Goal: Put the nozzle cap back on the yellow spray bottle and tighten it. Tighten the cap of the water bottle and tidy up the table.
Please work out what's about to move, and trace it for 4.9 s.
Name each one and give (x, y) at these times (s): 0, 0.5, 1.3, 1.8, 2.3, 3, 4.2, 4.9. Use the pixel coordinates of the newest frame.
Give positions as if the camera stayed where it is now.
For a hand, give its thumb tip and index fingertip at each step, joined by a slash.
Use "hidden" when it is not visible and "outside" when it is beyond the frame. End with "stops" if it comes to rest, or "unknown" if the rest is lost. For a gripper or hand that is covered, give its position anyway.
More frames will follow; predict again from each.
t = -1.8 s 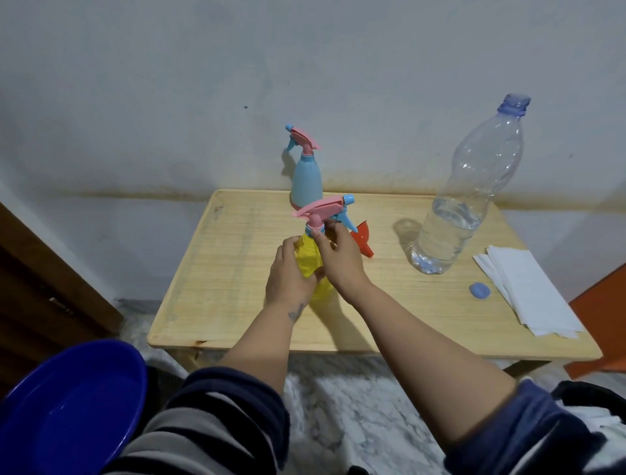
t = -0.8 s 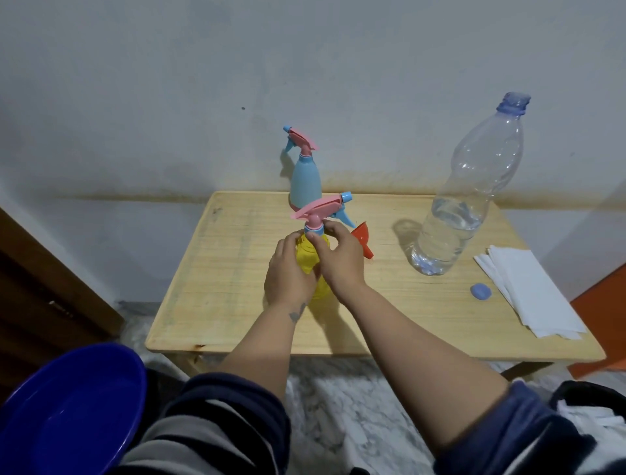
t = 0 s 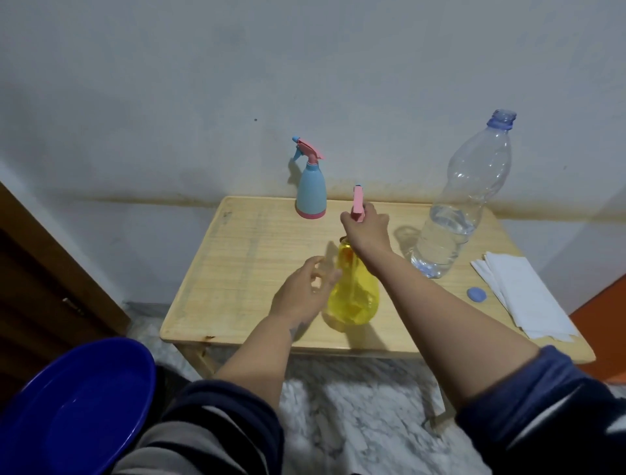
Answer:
yellow spray bottle with pink nozzle: (353, 272) (380, 301) (399, 334) (382, 340) (355, 288) (343, 221) (357, 177) (359, 182)
left hand: (338, 268)/(325, 258) (309, 294)/(298, 280) (314, 298)/(301, 286) (300, 307)/(287, 294) (328, 305)/(322, 280) (353, 248)/(327, 216) (351, 206)/(339, 187) (375, 240)/(375, 227)
right hand: (339, 212)/(347, 211) (330, 227)/(341, 252) (343, 257)/(349, 279) (322, 263)/(323, 275) (329, 215)/(346, 215) (327, 200)/(349, 190) (355, 171)/(367, 159) (404, 255)/(397, 242)

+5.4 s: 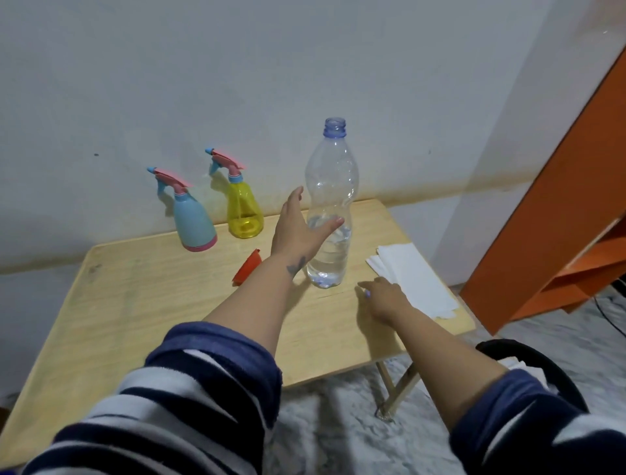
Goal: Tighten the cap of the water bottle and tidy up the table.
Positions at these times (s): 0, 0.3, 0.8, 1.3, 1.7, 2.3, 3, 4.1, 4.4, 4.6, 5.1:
clear plastic water bottle: (330, 206) (331, 207) (330, 211) (331, 209) (330, 209) (331, 209) (331, 207) (332, 206) (339, 188) (351, 156) (354, 147)
blue bottle cap: (367, 292) (378, 273) (362, 90) (335, 122) (333, 124) (336, 124) (334, 124) (336, 127) (347, 104) (359, 76) (362, 84)
red funnel: (247, 268) (247, 268) (247, 268) (247, 268) (247, 268) (247, 268) (247, 268) (261, 270) (288, 230) (302, 208) (314, 207)
left hand: (342, 218)/(301, 187) (347, 214)/(306, 183) (342, 213)/(311, 191) (340, 210)/(311, 190) (340, 212)/(309, 191) (341, 211)/(309, 191) (342, 212)/(310, 196) (252, 272)/(262, 253) (298, 241)/(283, 216) (317, 215)/(294, 197) (325, 211)/(304, 199)
right hand: (369, 294)/(360, 288) (380, 272)/(372, 264) (356, 91)/(359, 82) (336, 119)/(323, 116) (328, 116)/(325, 105) (320, 119)/(326, 117) (320, 124)/(324, 123) (307, 238)/(342, 207) (315, 216)/(347, 191) (330, 187)/(358, 163) (340, 175)/(360, 155)

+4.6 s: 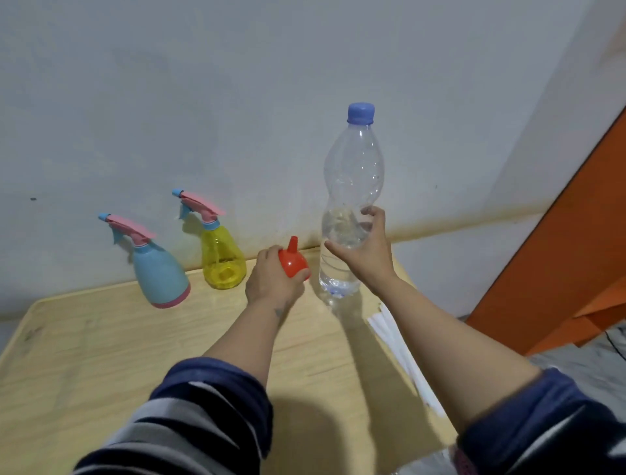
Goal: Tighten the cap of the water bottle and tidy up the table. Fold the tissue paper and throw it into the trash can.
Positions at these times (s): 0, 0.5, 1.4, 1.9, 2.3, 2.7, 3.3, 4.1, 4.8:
clear plastic water bottle: (350, 204) (352, 185) (347, 193) stops
red funnel: (291, 261) (306, 251) (301, 261) stops
white tissue sheet: (429, 347) (429, 347) (429, 347) (429, 347) (430, 338) (435, 339) (438, 341) (461, 313) (464, 294)
left hand: (309, 269)/(281, 246) (319, 256)/(295, 241) (339, 298)/(322, 276) (412, 361)/(397, 327) (412, 352)/(393, 324) (418, 370)/(401, 333) (409, 345)/(414, 367) (447, 378)/(418, 332) (423, 257)/(387, 247)
right hand: (324, 241)/(358, 211) (336, 218)/(360, 195) (384, 281)/(388, 265) (428, 372)/(433, 365) (450, 360)/(449, 366) (436, 352)/(453, 371) (438, 357)/(452, 367) (498, 317)/(477, 291) (473, 256)/(438, 238)

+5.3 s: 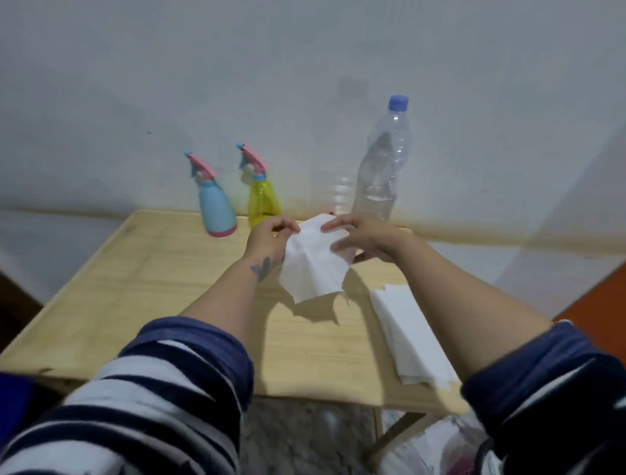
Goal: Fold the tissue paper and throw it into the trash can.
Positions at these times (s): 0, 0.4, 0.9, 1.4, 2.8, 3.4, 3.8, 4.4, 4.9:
white tissue sheet: (315, 259) (223, 278) (209, 259) (202, 258) (189, 352) (222, 287) (260, 246) (259, 250) (258, 285)
left hand: (289, 228)/(299, 230) (197, 261)/(206, 254) (191, 248)/(195, 232) (197, 266)/(195, 241) (158, 368)/(170, 342) (185, 290)/(198, 284) (234, 247)/(247, 242) (253, 270)/(251, 249) (253, 323)/(245, 284)
right hand: (337, 250)/(323, 235) (256, 247)/(246, 239) (232, 243)/(233, 234) (216, 260)/(228, 241) (223, 364)/(212, 350) (265, 289)/(248, 277) (284, 249)/(280, 246) (270, 261)/(276, 249) (265, 308)/(274, 284)

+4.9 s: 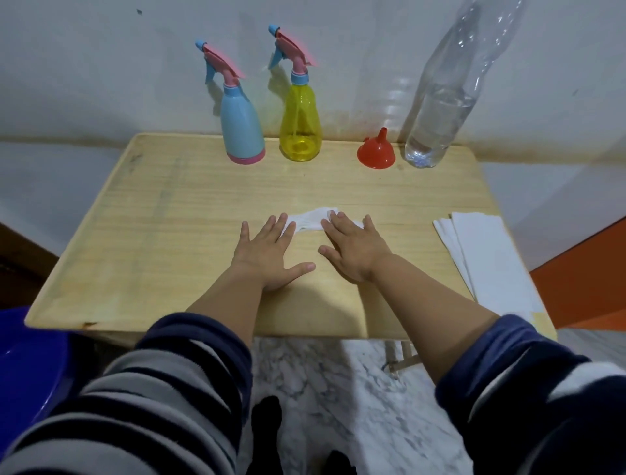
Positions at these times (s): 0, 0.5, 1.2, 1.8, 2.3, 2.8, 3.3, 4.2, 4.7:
white tissue sheet: (313, 219) (320, 271) (341, 292) (367, 175) (371, 198) (374, 284) (377, 329) outside outside
left hand: (313, 262)/(293, 218) (318, 319)/(298, 270) (287, 290)/(316, 274) (339, 176)/(347, 168) (364, 217)/(351, 193) (362, 313)/(351, 276) (316, 335)/(343, 321) outside outside
right hand: (322, 245)/(326, 217) (335, 303)/(337, 269) (395, 300)/(365, 285) (398, 176)/(385, 170) (394, 206)/(386, 209) (410, 300)/(397, 291) (436, 353)/(403, 319) outside outside

